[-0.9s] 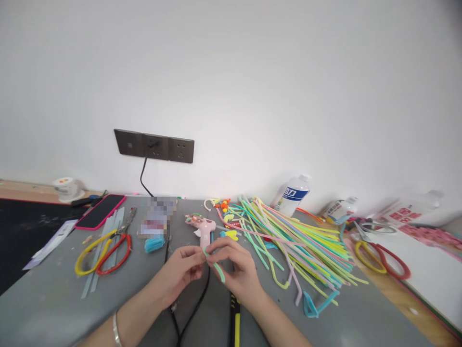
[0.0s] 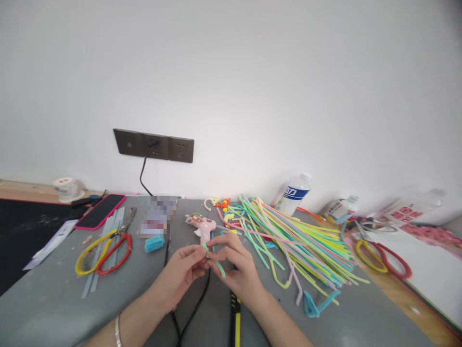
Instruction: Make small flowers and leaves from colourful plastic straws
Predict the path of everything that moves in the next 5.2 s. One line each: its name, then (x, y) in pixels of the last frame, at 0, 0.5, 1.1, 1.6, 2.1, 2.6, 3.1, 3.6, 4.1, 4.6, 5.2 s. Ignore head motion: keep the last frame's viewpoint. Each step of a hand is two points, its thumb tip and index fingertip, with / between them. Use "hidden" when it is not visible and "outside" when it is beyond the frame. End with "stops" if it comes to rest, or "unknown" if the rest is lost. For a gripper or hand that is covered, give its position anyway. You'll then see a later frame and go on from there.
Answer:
light green plastic straw: (212, 258) (213, 254) (210, 266) (211, 263) (207, 259) (207, 261) (210, 251) (209, 251) (208, 261) (207, 271) (208, 256)
left hand: (208, 250)/(209, 256) (210, 247)/(210, 261) (215, 271)/(214, 280) (214, 261)/(210, 271) (210, 250)/(207, 258) (207, 246)/(203, 255) (212, 250)/(204, 257) (212, 252)/(202, 257) (212, 256)/(205, 263) (211, 271)/(210, 272) (212, 260)/(209, 263)
right hand: (211, 258)/(212, 265) (215, 250)/(212, 253) (204, 267)/(205, 271) (209, 258)/(207, 260) (213, 257)/(210, 262) (209, 259)/(208, 263) (214, 249)/(211, 251) (210, 250)/(208, 246) (211, 255)/(210, 257) (208, 266)/(208, 264) (209, 253)/(212, 254)

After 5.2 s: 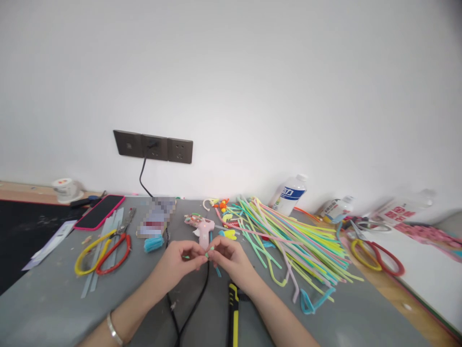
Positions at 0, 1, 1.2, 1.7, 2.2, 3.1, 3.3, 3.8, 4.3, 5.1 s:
light green plastic straw: (206, 255) (211, 274) (211, 278) (208, 267) (208, 260) (209, 259) (207, 259) (208, 260) (207, 261) (200, 256)
left hand: (211, 259)/(207, 262) (213, 276)/(204, 266) (214, 280)/(207, 274) (208, 266)/(209, 258) (201, 257)/(205, 257) (204, 258)/(209, 262) (204, 258)/(209, 261) (204, 257)/(211, 258) (205, 258)/(210, 261) (205, 256)/(209, 255)
right hand: (207, 252)/(210, 253) (210, 273)/(214, 269) (210, 282)/(213, 274) (206, 267)/(211, 263) (203, 261)/(208, 263) (205, 259)/(216, 266) (206, 257)/(214, 265) (209, 259)/(217, 264) (210, 262)/(215, 266) (208, 258)/(212, 257)

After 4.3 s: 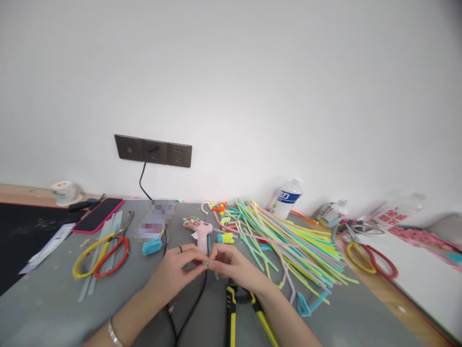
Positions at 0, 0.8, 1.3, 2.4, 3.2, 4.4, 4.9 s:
light green plastic straw: (205, 263) (198, 258) (199, 259) (193, 253) (193, 251) (195, 255) (197, 256)
light green plastic straw: (250, 251) (250, 251) (250, 251) (247, 247) (238, 239) (235, 258) (234, 258)
left hand: (203, 261)/(208, 264) (204, 258)/(207, 258) (202, 258)/(207, 259) (195, 252)/(200, 251) (199, 250)/(202, 249) (201, 255)/(205, 253) (202, 257)/(205, 255)
right hand: (208, 264)/(213, 268) (206, 260)/(210, 260) (207, 261)/(210, 262) (248, 226)/(247, 231) (246, 223)/(252, 235) (211, 254)/(213, 254) (208, 255)/(210, 258)

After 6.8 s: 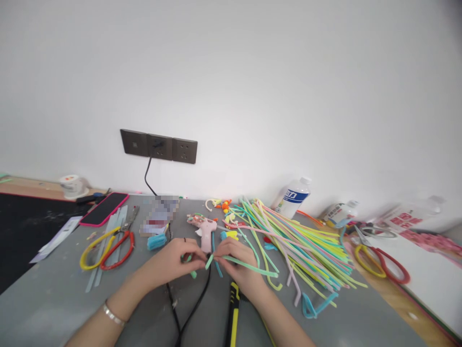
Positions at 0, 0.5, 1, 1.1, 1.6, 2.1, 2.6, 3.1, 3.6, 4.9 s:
light green plastic straw: (195, 270) (193, 266) (198, 267) (198, 267) hidden hidden hidden (195, 261) hidden hidden
light green plastic straw: (242, 264) (239, 265) (240, 278) (241, 279) (233, 285) (234, 248) (226, 247) (222, 252) (229, 252) (228, 249)
left hand: (205, 264)/(206, 267) (211, 260)/(206, 267) (214, 247)/(209, 259) (213, 246)/(210, 259) (212, 249)/(208, 261) (217, 255)/(210, 272) (220, 268)/(212, 276) (219, 277)/(213, 277) (219, 263)/(210, 269) (214, 258)/(213, 258)
right hand: (216, 255)/(213, 261) (214, 258)/(212, 265) (216, 260)/(213, 269) (217, 260)/(213, 269) (213, 264)/(210, 263) (217, 259)/(214, 266) (216, 263)/(214, 265) (213, 267)/(214, 265) (216, 259)/(216, 262) (215, 251)/(217, 254)

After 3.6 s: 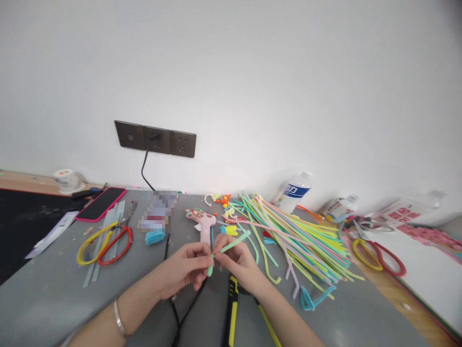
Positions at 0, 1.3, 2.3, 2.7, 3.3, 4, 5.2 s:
light green plastic straw: (228, 247) (227, 244) (229, 247) (230, 249) (227, 243) (224, 262) (222, 251)
left hand: (218, 258)/(209, 264) (213, 253)/(211, 253) (215, 247)/(212, 250) (215, 247)/(211, 250) (213, 244)/(212, 250) (213, 247)/(211, 252) (215, 249)/(210, 266)
right hand: (215, 254)/(215, 257) (214, 246)/(216, 249) (215, 249)/(219, 251) (215, 247)/(222, 252) (214, 246)/(217, 244) (216, 254)/(212, 257) (211, 256)/(212, 257)

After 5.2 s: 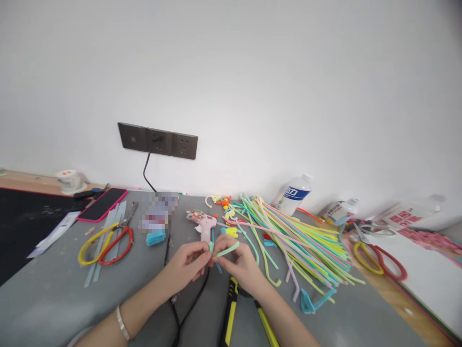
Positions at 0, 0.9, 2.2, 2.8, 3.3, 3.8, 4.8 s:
light green plastic straw: (223, 253) (218, 254) (219, 255) (217, 258) (210, 270) (210, 284) (215, 253)
left hand: (215, 251)/(210, 267) (211, 257)/(196, 271) (214, 246)/(212, 254) (213, 249)/(212, 257) (211, 276)/(206, 283) (210, 296)/(204, 302) (213, 249)/(210, 256)
right hand: (212, 257)/(213, 259) (209, 263)/(213, 259) (217, 252)/(216, 257) (214, 258)/(213, 263) (207, 275)/(211, 273) (207, 300)/(209, 287) (220, 255)/(215, 261)

